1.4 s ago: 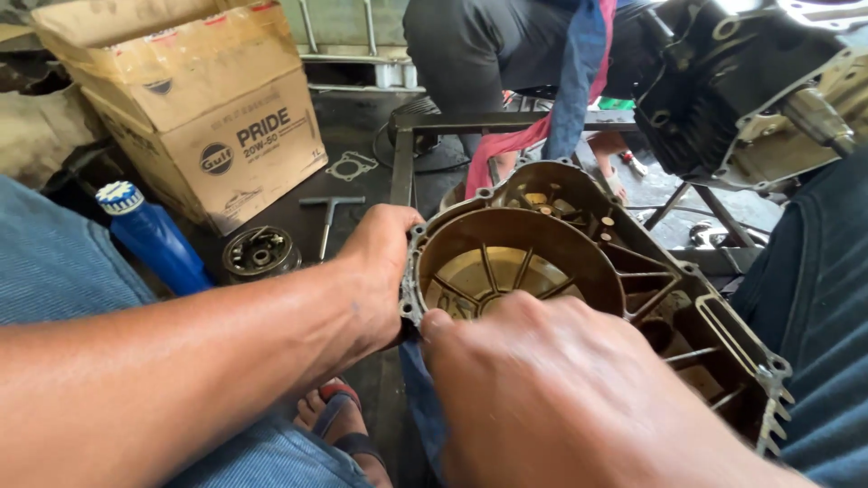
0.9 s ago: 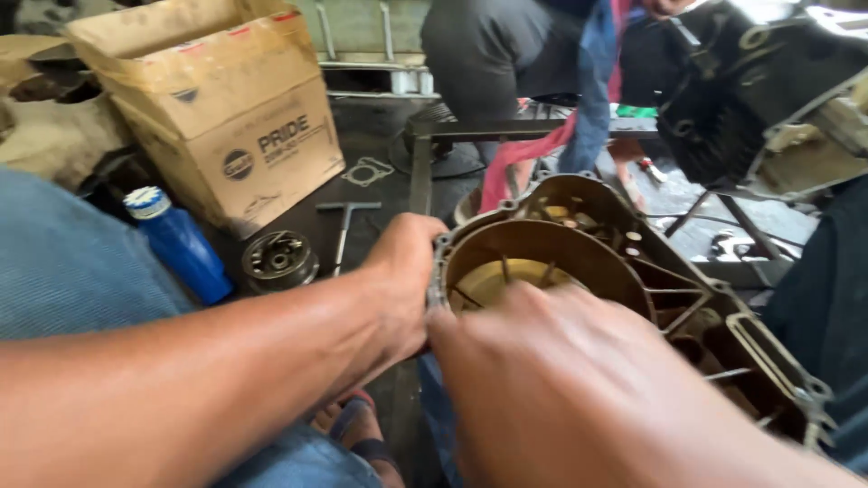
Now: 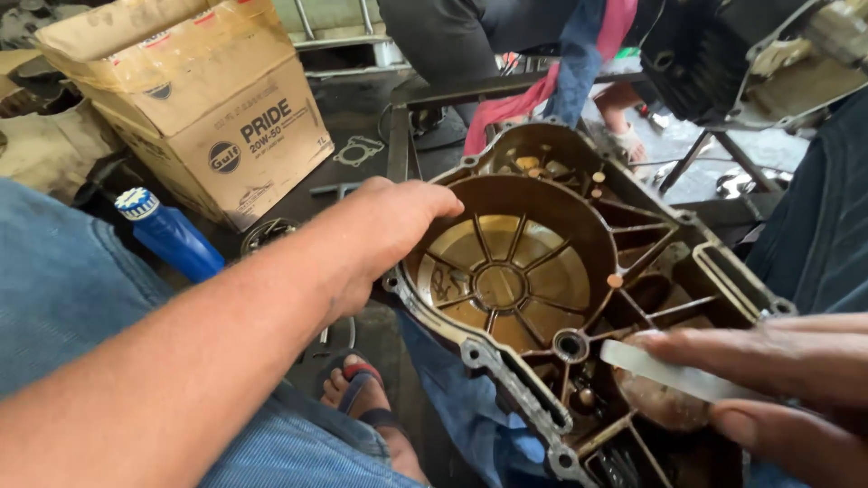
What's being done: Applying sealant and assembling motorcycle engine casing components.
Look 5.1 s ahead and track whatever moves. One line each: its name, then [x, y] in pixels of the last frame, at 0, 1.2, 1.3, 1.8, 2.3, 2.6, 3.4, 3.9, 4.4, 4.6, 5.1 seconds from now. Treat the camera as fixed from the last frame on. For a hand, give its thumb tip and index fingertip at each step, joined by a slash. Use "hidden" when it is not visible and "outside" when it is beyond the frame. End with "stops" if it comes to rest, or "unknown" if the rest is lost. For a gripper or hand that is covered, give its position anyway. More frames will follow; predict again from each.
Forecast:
metal engine side cover: [590, 298] [579, 296] [581, 294] [581, 293] [580, 295] [574, 295] [586, 289] [582, 290] [605, 280] [622, 281] [590, 286]
thin metal scraper blade: [678, 377] [545, 322] [551, 318] [556, 328] [554, 330] [534, 333] [484, 290] [515, 296] [574, 336] [600, 353] [515, 302]
left hand: [458, 196]/[460, 228] [453, 176]/[475, 206] [454, 174]/[475, 206] [450, 173]/[474, 195] [451, 174]/[473, 196] [447, 178]/[468, 199] [444, 174]/[468, 199] [447, 183]/[479, 206] [464, 165]/[467, 211] [465, 166]/[456, 202] [452, 169]/[463, 202]
right hand: [729, 402]/[675, 344] [579, 338]/[544, 317] [577, 327]/[541, 304] [590, 337]/[563, 321] [583, 339]/[558, 327] [549, 346]/[527, 313] [520, 285]/[500, 280] [526, 300]/[561, 318] [665, 434]/[649, 414] [622, 378]/[637, 402] [519, 288]/[527, 274]

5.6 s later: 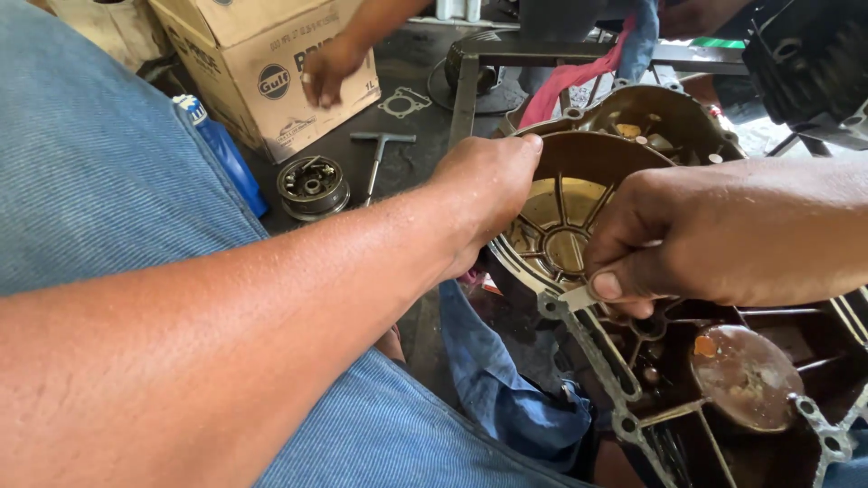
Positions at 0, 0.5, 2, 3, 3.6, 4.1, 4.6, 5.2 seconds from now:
metal engine side cover: [659, 274] [665, 280] [667, 269] [673, 281] [671, 283] [667, 281] [671, 283] [681, 280]
thin metal scraper blade: [589, 294] [632, 300] [583, 291] [617, 362] [616, 296] [592, 300] [604, 311] [629, 356]
left hand: [536, 137]/[534, 179] [541, 143]/[535, 174] [532, 131]/[540, 178] [541, 140]/[517, 190] [540, 131]/[527, 182] [543, 139]/[526, 183] [540, 135]/[534, 181] [552, 137]/[537, 186]
right hand: [589, 289]/[644, 305] [652, 309]/[662, 302] [602, 302]/[622, 304] [638, 387]/[681, 386] [635, 318]/[674, 337] [620, 312]/[613, 296] [639, 334]/[618, 336] [694, 346]/[635, 334]

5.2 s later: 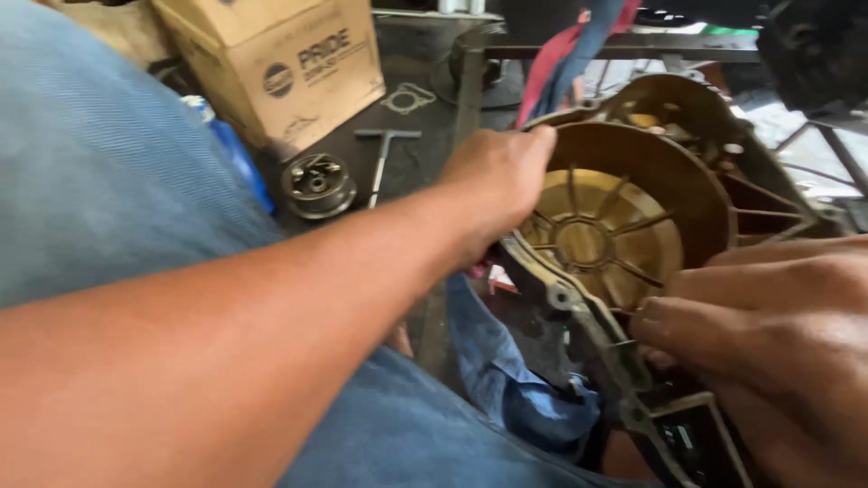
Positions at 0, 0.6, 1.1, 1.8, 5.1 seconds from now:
metal engine side cover: [678, 268] [672, 273] [666, 271] [661, 272] [676, 275]
thin metal scraper blade: [629, 344] [586, 305] [584, 294] [591, 326] hidden
left hand: [547, 130]/[533, 180] [538, 128]/[531, 181] [537, 131]/[526, 176] [526, 130]/[520, 181] [513, 128]/[518, 149]
right hand: [693, 332]/[635, 322] [629, 323]/[602, 312] [582, 331]/[580, 337] [622, 338]/[650, 354] unknown

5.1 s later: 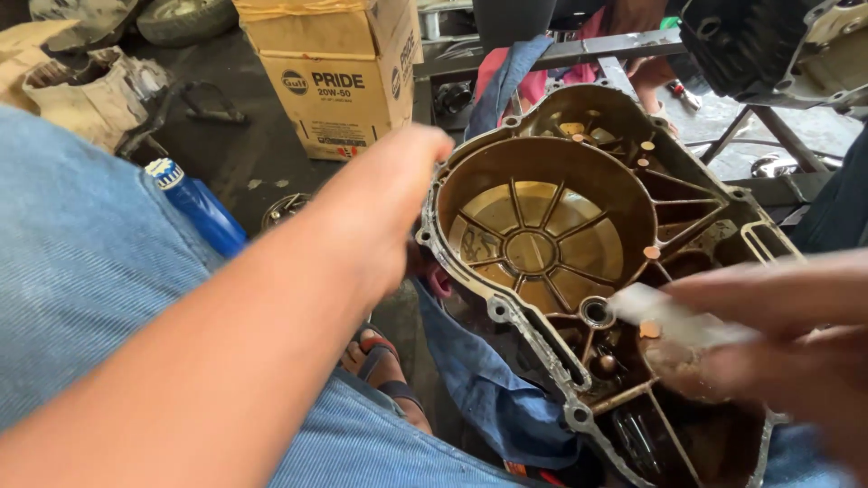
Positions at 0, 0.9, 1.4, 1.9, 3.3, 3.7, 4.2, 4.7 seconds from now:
thin metal scraper blade: hidden [615, 366] [563, 352] [609, 369] [553, 363] [541, 350] [534, 319] [605, 347]
left hand: [449, 149]/[462, 165] [499, 127]/[500, 159] [510, 136]/[510, 158] [498, 135]/[489, 158] [500, 130]/[483, 163] [497, 127]/[484, 160] [500, 123]/[499, 157] [496, 128]/[483, 158]

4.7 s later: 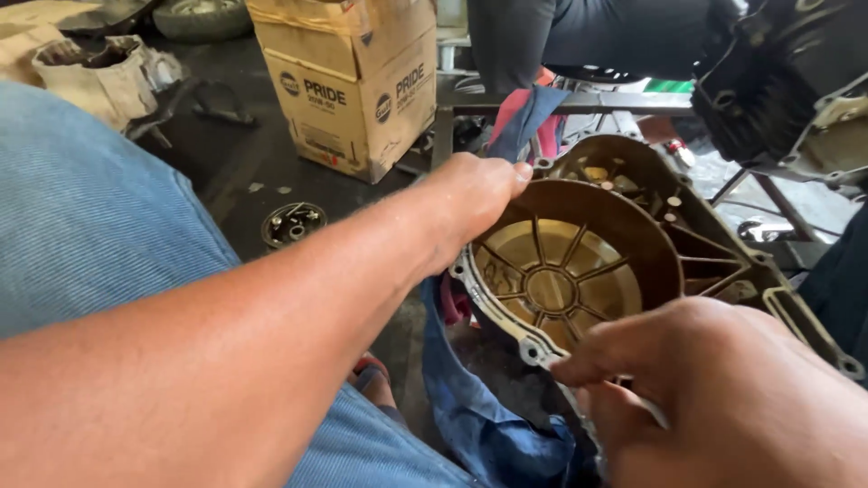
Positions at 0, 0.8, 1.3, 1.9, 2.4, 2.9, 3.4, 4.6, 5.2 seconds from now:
thin metal scraper blade: [621, 388] [561, 369] [600, 378] [557, 369] [618, 364] [542, 370] hidden [549, 362] [557, 358]
right hand: [619, 418]/[585, 391] [607, 411]/[578, 396] [589, 405]/[554, 392] [626, 397]/[568, 388] [621, 389]/[561, 382] [598, 403]/[562, 399] [585, 388]/[531, 365] [569, 395]/[553, 385] [610, 387]/[587, 395]

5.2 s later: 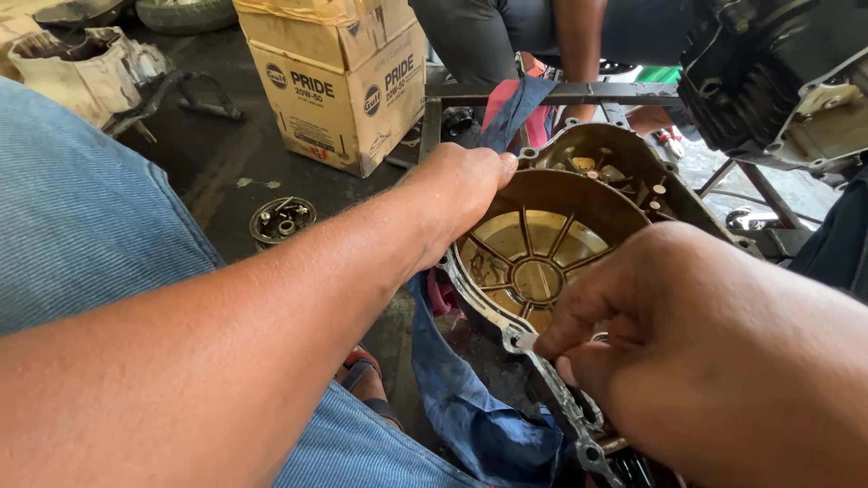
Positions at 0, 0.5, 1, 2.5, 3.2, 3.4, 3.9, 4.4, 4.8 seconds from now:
metal engine side cover: [633, 306] [619, 312] [625, 303] [617, 295] [618, 298] [621, 295] [625, 306] stops
thin metal scraper blade: [534, 344] [599, 351] [580, 356] [561, 351] [555, 352] [552, 283] [622, 331] [555, 357] [541, 363]
left hand: [511, 159]/[492, 186] [515, 158]/[501, 188] [505, 162]/[490, 187] [502, 161]/[481, 178] [494, 161]/[474, 190] [499, 161]/[483, 190] [502, 165]/[485, 188] [503, 160]/[491, 186] [499, 162]/[494, 192]
right hand: [586, 371]/[564, 380] [612, 365]/[586, 331] [568, 401]/[549, 386] [562, 392]/[544, 391] [568, 391]/[531, 390] [563, 370]/[529, 355] [648, 372]/[635, 312] [629, 417]/[581, 341] [637, 451]/[568, 384]

